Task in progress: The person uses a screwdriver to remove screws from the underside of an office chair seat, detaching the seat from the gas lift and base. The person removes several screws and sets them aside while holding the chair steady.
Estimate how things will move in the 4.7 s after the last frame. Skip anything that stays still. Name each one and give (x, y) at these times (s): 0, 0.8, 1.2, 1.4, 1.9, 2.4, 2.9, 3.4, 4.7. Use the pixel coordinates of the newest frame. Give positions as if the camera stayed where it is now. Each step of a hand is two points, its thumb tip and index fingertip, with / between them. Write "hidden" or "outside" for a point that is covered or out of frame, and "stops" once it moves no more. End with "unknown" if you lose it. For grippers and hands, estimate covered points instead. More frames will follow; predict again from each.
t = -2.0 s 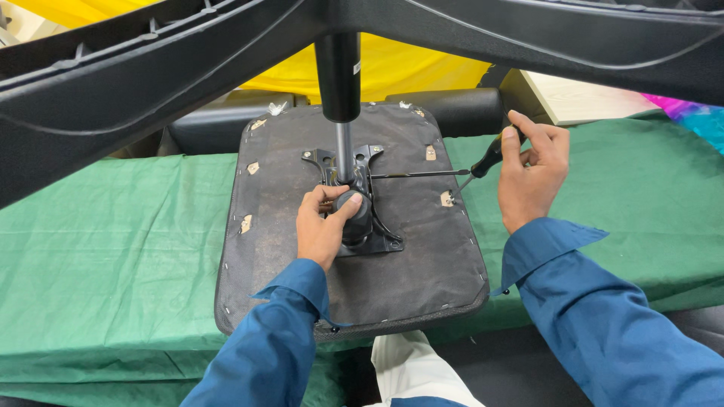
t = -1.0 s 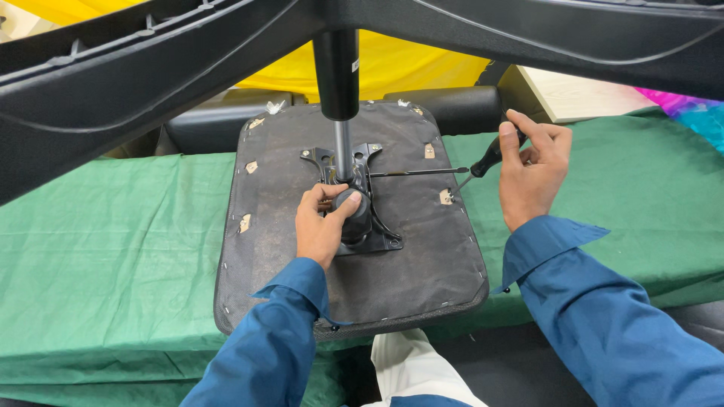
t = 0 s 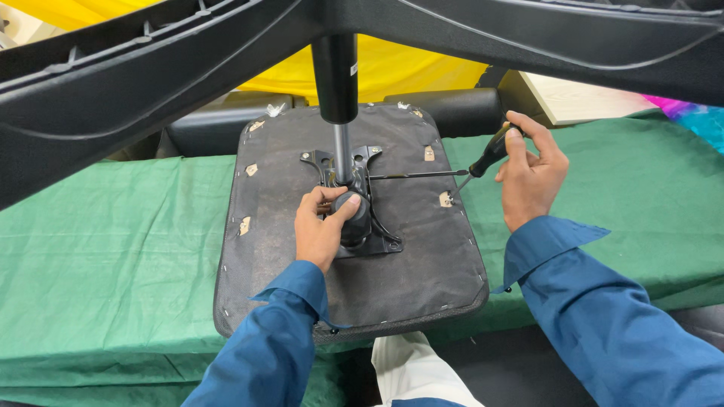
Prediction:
black-handled screwdriver: (482, 165) (480, 164) (482, 164) (480, 160) (481, 161) (485, 163) (487, 165) (486, 166) (520, 203)
right hand: (509, 133)/(507, 116) (501, 127)/(505, 108) (501, 121)/(504, 115) (503, 131)/(501, 113) (507, 123)/(508, 104) (506, 125)/(512, 117) (513, 127)/(518, 114) (509, 130)/(515, 115) (538, 218)/(540, 211)

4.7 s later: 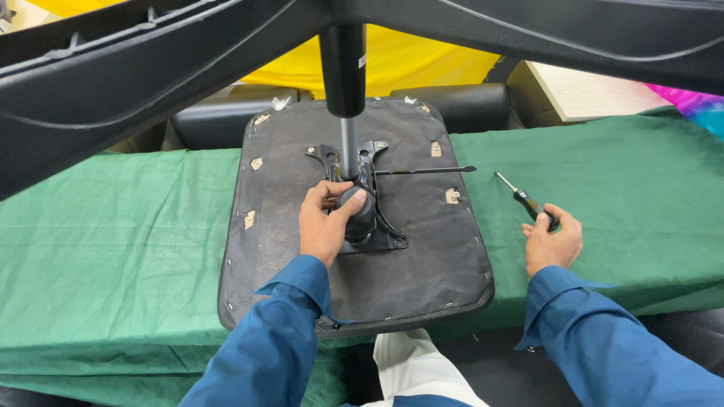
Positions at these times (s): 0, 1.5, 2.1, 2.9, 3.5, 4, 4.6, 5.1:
black-handled screwdriver: (525, 200) (514, 210) stops
right hand: (543, 215)/(545, 209) (450, 196)/(456, 193) (453, 196)/(454, 190) (455, 198)/(453, 194) (452, 198)/(450, 189) (448, 200)/(451, 193) (454, 197)/(453, 192) (454, 197)/(449, 190)

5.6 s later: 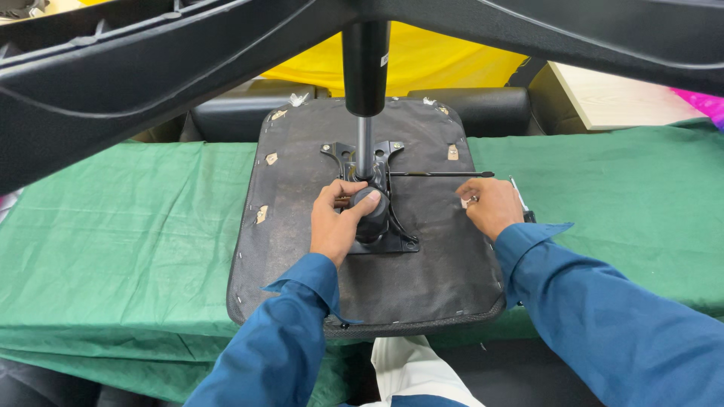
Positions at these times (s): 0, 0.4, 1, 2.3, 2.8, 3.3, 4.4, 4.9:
small metal screw: (471, 199) (467, 199) (467, 198) (466, 197) (468, 197) (470, 190) (558, 221) (514, 218)
right hand: (468, 199)/(458, 190) (470, 197)/(461, 188) (470, 201)/(460, 188) (463, 196)/(467, 195) (467, 198)/(463, 192) (472, 193)/(465, 185) (543, 219)/(544, 210) (517, 226)/(516, 218)

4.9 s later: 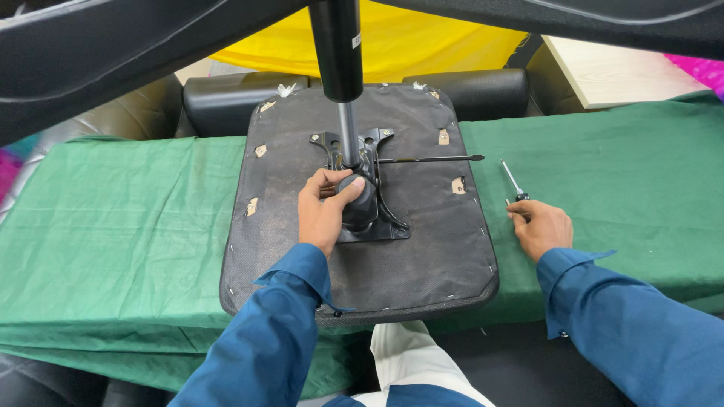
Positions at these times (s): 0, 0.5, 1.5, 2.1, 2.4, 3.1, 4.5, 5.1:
black-handled screwdriver: (520, 194) (538, 206) stops
black office chair: (355, 167) (355, 167) (355, 167) (361, 168) (362, 168) (362, 167) (368, 179) (369, 178)
left hand: (359, 184)/(353, 177) (361, 184)/(353, 176) (366, 145)/(328, 130) (383, 112)/(371, 135) (385, 107)/(367, 128) (386, 108)/(367, 126) (391, 88)/(373, 76) (394, 87)/(377, 73)
right hand: (512, 213)/(511, 205) (515, 218)/(516, 208) (486, 210)/(495, 202) (475, 209)/(483, 220) (473, 208)/(481, 219) (474, 218)/(477, 218) (501, 220)/(472, 241) (520, 222)/(467, 245)

